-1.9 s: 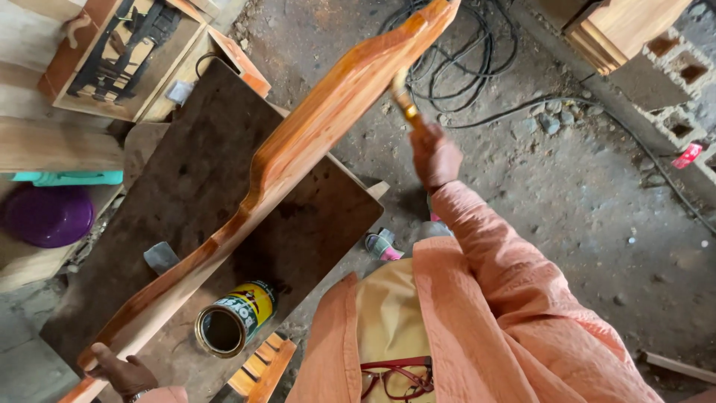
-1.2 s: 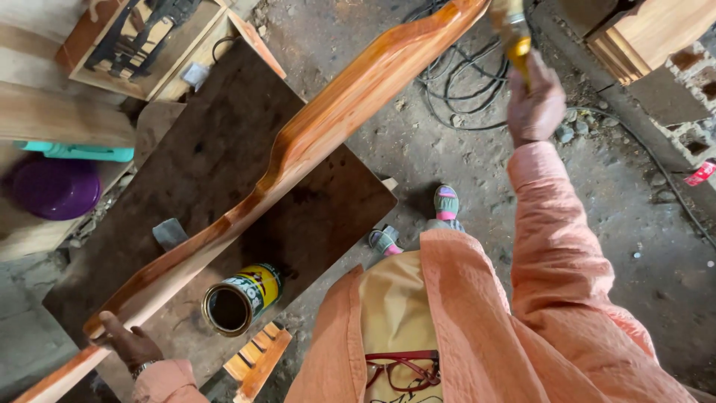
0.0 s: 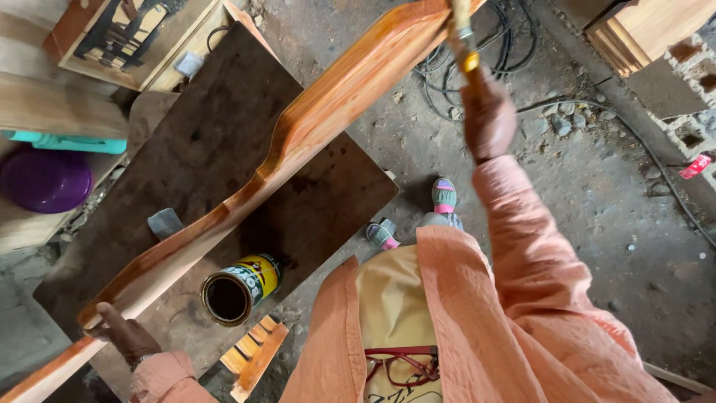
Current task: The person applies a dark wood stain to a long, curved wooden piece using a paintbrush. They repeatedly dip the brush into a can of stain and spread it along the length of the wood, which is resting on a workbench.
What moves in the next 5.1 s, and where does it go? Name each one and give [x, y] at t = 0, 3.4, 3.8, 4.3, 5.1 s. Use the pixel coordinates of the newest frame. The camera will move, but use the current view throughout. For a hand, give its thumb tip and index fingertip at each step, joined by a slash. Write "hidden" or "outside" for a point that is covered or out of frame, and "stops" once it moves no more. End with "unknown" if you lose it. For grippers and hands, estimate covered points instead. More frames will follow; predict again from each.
yellow-handled paintbrush: [469, 60] [427, 100] [440, 75] [455, 61] [430, 95]
left hand: [98, 307]/[81, 327] [92, 294]/[73, 336] [94, 295]/[75, 310] [95, 296]/[83, 307] [107, 298]/[83, 311]
right hand: [473, 88]/[473, 59] [430, 115]/[434, 106] [440, 93]/[446, 83] [452, 81]/[457, 72] [424, 111]/[430, 103]

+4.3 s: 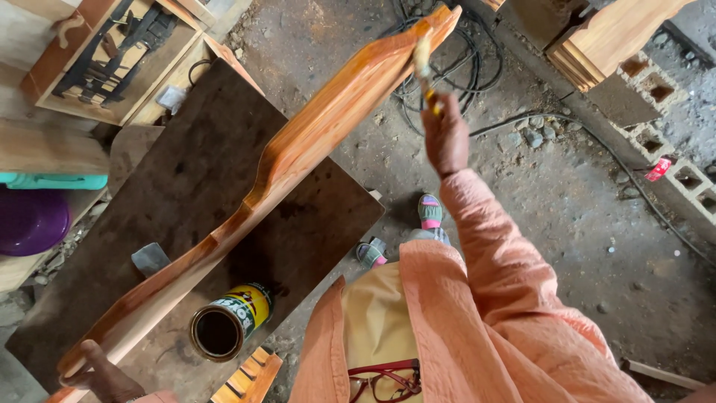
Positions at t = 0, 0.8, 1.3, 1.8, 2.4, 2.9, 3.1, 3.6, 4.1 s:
yellow-handled paintbrush: [430, 92] [410, 123] [311, 220] [328, 194] [450, 74] [384, 144] [326, 204] [285, 230] [397, 134]
left hand: [84, 347]/[70, 360] [94, 347]/[68, 363] [97, 343]/[70, 381] [96, 338]/[61, 378] [93, 343]/[67, 356] [99, 339]/[48, 387] [96, 340]/[44, 380] [77, 363]/[37, 386] [82, 353]/[36, 387]
right hand: [429, 110]/[433, 102] [405, 138]/[410, 131] [317, 233]/[313, 220] [338, 201]/[333, 187] [459, 86]/[457, 78] [380, 156]/[386, 148] [328, 216]/[328, 207] [294, 242]/[290, 230] [390, 149]/[392, 134]

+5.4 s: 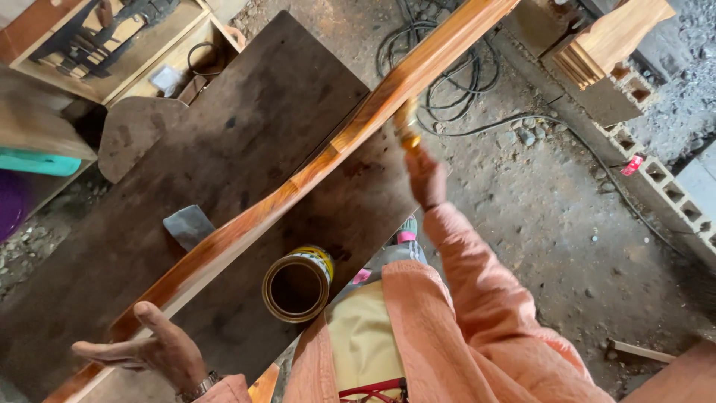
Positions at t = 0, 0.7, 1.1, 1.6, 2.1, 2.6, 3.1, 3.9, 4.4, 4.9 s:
yellow-handled paintbrush: [411, 138] [442, 114] [451, 104] [379, 191] [426, 126] [384, 189] [397, 143] [462, 91] [348, 217] [472, 89]
left hand: [141, 302]/[79, 349] [156, 290]/[79, 345] [130, 312]/[98, 334] [145, 296]/[81, 345] [146, 296]/[81, 344] [150, 297]/[84, 340] [150, 296]/[83, 341] [153, 295]/[89, 337] [205, 329]/[137, 311] [137, 317]/[125, 316]
right hand: [408, 157]/[411, 143] [451, 130]/[445, 114] [446, 125]/[450, 110] [392, 208]/[386, 196] [420, 147]/[429, 128] [391, 205]/[391, 197] [391, 163]/[398, 143] [454, 116]/[462, 92] [370, 224]/[358, 204] [483, 108]/[481, 90]

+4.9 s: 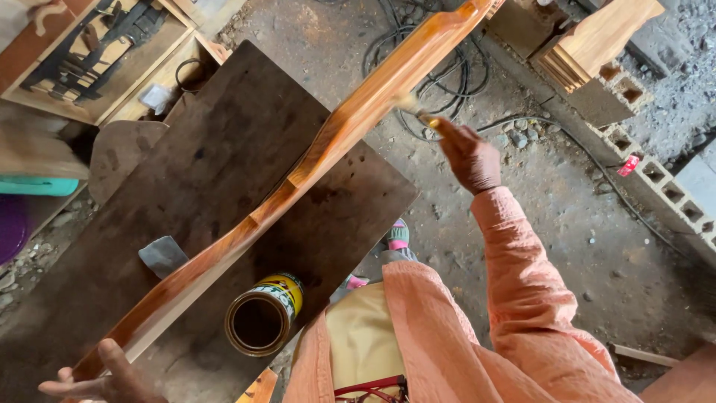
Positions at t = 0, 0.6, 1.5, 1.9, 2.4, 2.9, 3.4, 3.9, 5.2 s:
yellow-handled paintbrush: [428, 120] [349, 202] [366, 233] [255, 320] [242, 349] [225, 371] [214, 357] [235, 340] [272, 325]
left hand: [99, 359]/[82, 362] [110, 336]/[42, 386] [86, 356]/[17, 385] [90, 366]/[28, 381] [75, 374]/[26, 376] [86, 359]/[25, 369] stops
right hand: [441, 138]/[437, 121] [358, 223]/[356, 199] [379, 261]/[379, 245] [272, 388]/[275, 332] [254, 365]/[263, 341] [235, 377]/[243, 363] [212, 361]/[218, 349] [227, 340]/[228, 334] [293, 311]/[295, 304]

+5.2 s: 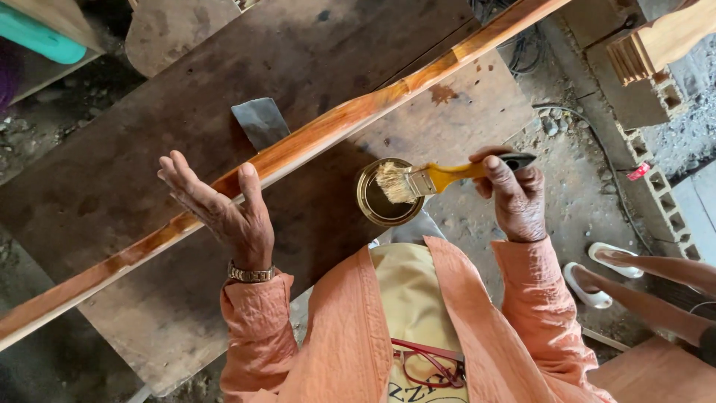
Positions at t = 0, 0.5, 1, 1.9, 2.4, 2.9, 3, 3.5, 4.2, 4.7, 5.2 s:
yellow-handled paintbrush: [442, 177] [424, 187] [420, 186] [431, 181] [443, 187] [426, 191] [426, 191] [427, 193] [446, 183] [404, 178] [397, 169]
left hand: [247, 166]/[174, 154] [245, 164]/[174, 154] [247, 166]/[175, 154] [244, 165]/[174, 153] [385, 238]/[330, 177] [402, 231]/[367, 164] [404, 227]/[368, 164] [407, 218]/[369, 163] [407, 222]/[368, 165] [417, 211]/[367, 162] [409, 196]/[372, 161]
right hand: [488, 156]/[475, 158] [445, 183]/[444, 173] [441, 177]/[439, 175] [463, 179]/[457, 172] [485, 191]/[471, 183] [461, 195]/[455, 187] [463, 196]/[455, 188] [473, 196]/[460, 189] [497, 187]/[487, 183] [389, 183]/[400, 176] [385, 183]/[402, 170]

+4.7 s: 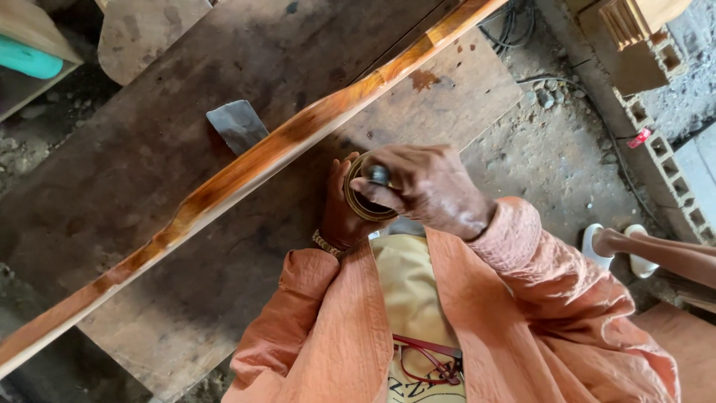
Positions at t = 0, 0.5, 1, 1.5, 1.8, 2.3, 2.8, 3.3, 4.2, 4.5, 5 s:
yellow-handled paintbrush: [377, 179] [370, 170] [351, 165] [459, 137] [428, 166] [412, 161] [396, 155] [498, 119] [533, 96] [545, 80] [533, 78]
left hand: [402, 205]/[347, 159] [390, 192]/[350, 159] [396, 192]/[339, 160] [400, 206]/[350, 157] [406, 203]/[355, 155] [405, 202]/[358, 154] [401, 194]/[354, 154] [404, 218]/[345, 158] [316, 180]/[247, 176] [347, 164]/[283, 145] [362, 142]/[308, 121]
right hand: [360, 186]/[374, 177] [357, 186]/[376, 170] [340, 180]/[346, 159] [448, 92]/[459, 114] [432, 141]/[435, 150] [413, 120]/[427, 150] [383, 104]/[399, 121] [546, 98]/[534, 109] [527, 132]/[522, 114] [541, 117]/[533, 99] [535, 103]/[529, 90]

